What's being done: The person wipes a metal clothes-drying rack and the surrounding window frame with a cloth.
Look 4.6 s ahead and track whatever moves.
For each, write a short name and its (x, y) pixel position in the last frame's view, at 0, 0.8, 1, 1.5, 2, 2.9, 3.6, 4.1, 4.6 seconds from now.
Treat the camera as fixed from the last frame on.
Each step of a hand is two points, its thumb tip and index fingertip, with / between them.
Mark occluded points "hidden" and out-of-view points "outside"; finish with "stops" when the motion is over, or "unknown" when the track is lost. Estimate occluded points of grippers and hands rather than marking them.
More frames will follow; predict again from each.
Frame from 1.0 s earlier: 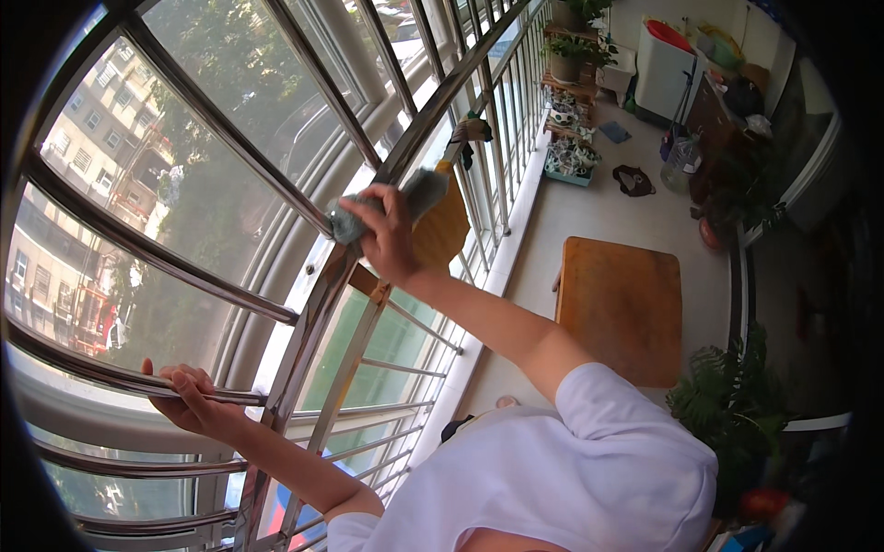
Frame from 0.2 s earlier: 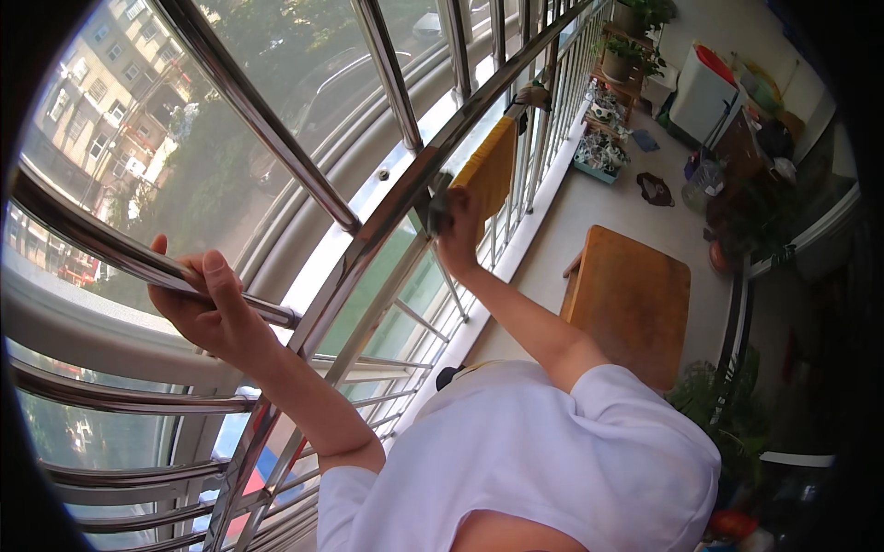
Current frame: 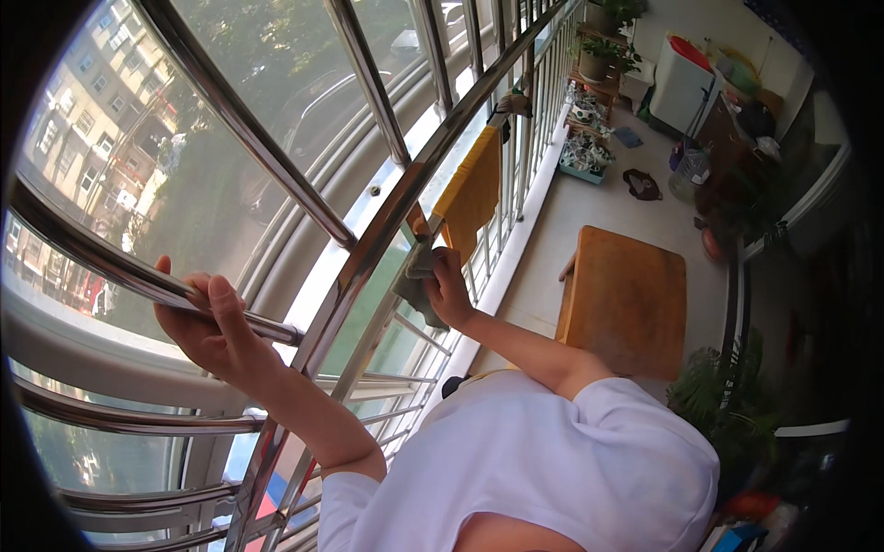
gray-green cleaning cloth: (418, 280) (460, 113) (488, 77) (525, 30) (504, 53) (515, 45) (545, 16) stops
left hand: (217, 273)/(168, 260) (316, 289)/(278, 314) (495, 145)/(499, 120) (465, 13)/(433, 5) (457, 24)/(450, 22) (467, 23)/(447, 14) (535, 10)/outside (525, 13)/outside (532, 10)/(520, 1)
right hand: (432, 272)/(426, 252) (468, 115)/(464, 95) (494, 81)/(494, 65) (528, 33)/(530, 23) (506, 61)/(508, 47) (517, 52)/(521, 40) (544, 19)/(549, 14) (541, 20)/(549, 13) (538, 28)/(548, 16)

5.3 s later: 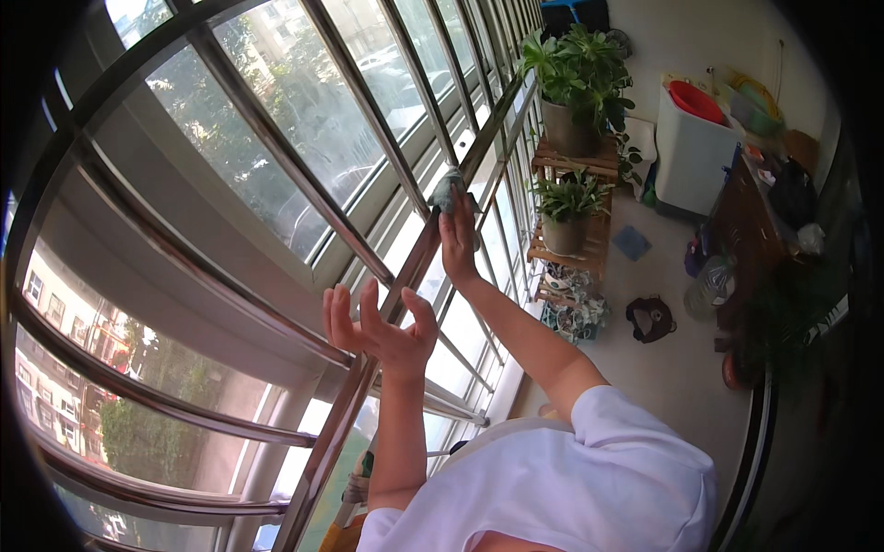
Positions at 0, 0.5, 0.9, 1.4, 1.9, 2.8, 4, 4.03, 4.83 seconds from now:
gray-green cleaning cloth: (449, 190) (484, 113) (487, 96) outside outside (442, 153) (705, 311) (705, 307) (711, 193)
left hand: (391, 291)/(342, 282) (343, 237)/(306, 233) (339, 242)/(303, 240) (340, 245)/(302, 240) (346, 239)/(313, 234) (336, 238)/(311, 226) (676, 157)/(686, 152) (679, 158)/(689, 152) (680, 153)/(682, 143)
right hand: (440, 216)/(450, 189) (476, 118)/(487, 105) (479, 97)/(480, 93) outside outside (446, 167)/(449, 161) (714, 304)/(707, 310) (714, 299)/(707, 305) (713, 189)/(713, 195)

